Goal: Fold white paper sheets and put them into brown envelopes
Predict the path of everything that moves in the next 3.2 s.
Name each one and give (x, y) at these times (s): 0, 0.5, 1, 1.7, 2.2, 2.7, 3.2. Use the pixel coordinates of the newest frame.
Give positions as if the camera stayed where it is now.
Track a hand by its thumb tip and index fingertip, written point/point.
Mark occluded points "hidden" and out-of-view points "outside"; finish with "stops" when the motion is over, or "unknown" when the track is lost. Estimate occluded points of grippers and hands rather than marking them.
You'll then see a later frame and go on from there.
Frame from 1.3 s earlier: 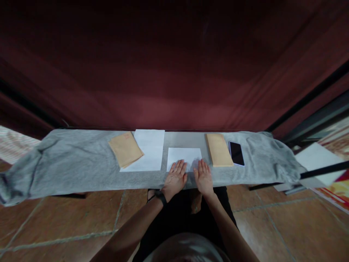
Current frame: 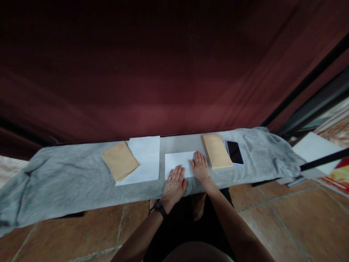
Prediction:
left hand: (185, 181)/(185, 169) (184, 181)/(185, 170) (186, 169)/(185, 159) (175, 165)/(170, 156) (184, 181)/(184, 170) (186, 184)/(186, 171) (186, 183)/(186, 171)
right hand: (192, 161)/(196, 153) (185, 172)/(186, 162) (188, 172)/(186, 163) (187, 171)/(186, 162) (187, 172)/(187, 162) (192, 172)/(195, 162) (199, 178)/(201, 167)

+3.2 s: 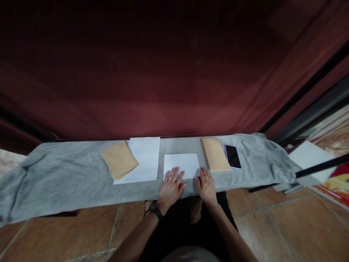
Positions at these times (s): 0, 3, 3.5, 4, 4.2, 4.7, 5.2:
left hand: (184, 185)/(185, 172) (183, 184)/(185, 172) (183, 184)/(184, 172) (183, 184)/(185, 172) (183, 183)/(184, 172) (182, 178)/(184, 169) (181, 165)/(181, 156)

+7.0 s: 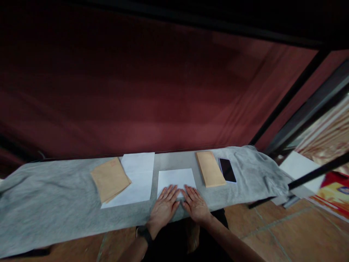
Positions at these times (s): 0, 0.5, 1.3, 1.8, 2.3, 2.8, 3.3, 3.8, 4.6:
left hand: (178, 202)/(181, 190) (179, 206)/(182, 193) (180, 208)/(183, 193) (180, 208)/(182, 193) (182, 189)/(182, 177) (178, 181)/(175, 170) (165, 193)/(161, 183) (164, 190)/(164, 185) (169, 190)/(164, 182)
right hand: (184, 203)/(182, 191) (190, 204)/(189, 191) (183, 178)/(184, 169) (186, 195)/(186, 183) (186, 196)/(186, 183) (185, 195)/(186, 183) (185, 196)/(186, 183) (184, 199)/(185, 186) (187, 180)/(187, 178)

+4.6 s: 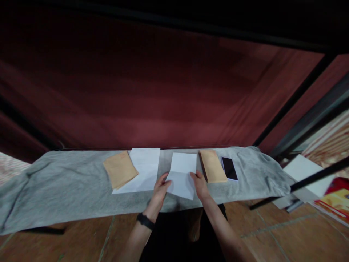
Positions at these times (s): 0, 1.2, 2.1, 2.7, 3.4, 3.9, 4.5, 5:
left hand: (173, 181)/(169, 175) (181, 191)/(183, 181) (178, 186)/(180, 179) (178, 177)/(177, 167) (180, 178)/(181, 168) (178, 176)/(175, 167) (179, 192)/(180, 181) (179, 194)/(177, 182)

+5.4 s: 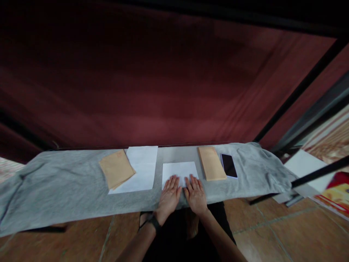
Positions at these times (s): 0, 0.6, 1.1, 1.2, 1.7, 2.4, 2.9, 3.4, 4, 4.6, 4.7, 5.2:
left hand: (180, 189)/(178, 179) (184, 173)/(183, 164) (178, 180)/(174, 169) (176, 183)/(172, 172) (176, 193)/(178, 183) (175, 191)/(172, 179) (187, 179)/(185, 169) (181, 177)/(180, 167) (177, 172)/(173, 164) (181, 182)/(182, 172) stops

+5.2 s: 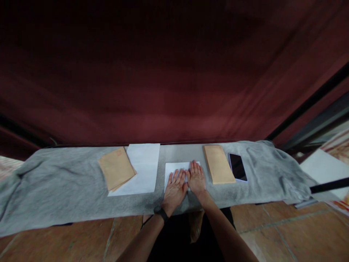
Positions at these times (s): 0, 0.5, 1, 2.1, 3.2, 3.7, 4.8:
left hand: (185, 184)/(186, 173) (185, 184)/(186, 172) (178, 188)/(173, 176) (184, 166)/(184, 163) (175, 177)/(172, 175) (169, 181)/(170, 177) (173, 179)/(173, 174)
right hand: (187, 172)/(191, 163) (193, 182)/(196, 172) (194, 195)/(198, 182) (195, 196)/(198, 183) (200, 201)/(199, 186) (200, 194)/(192, 185) (199, 180)/(200, 173)

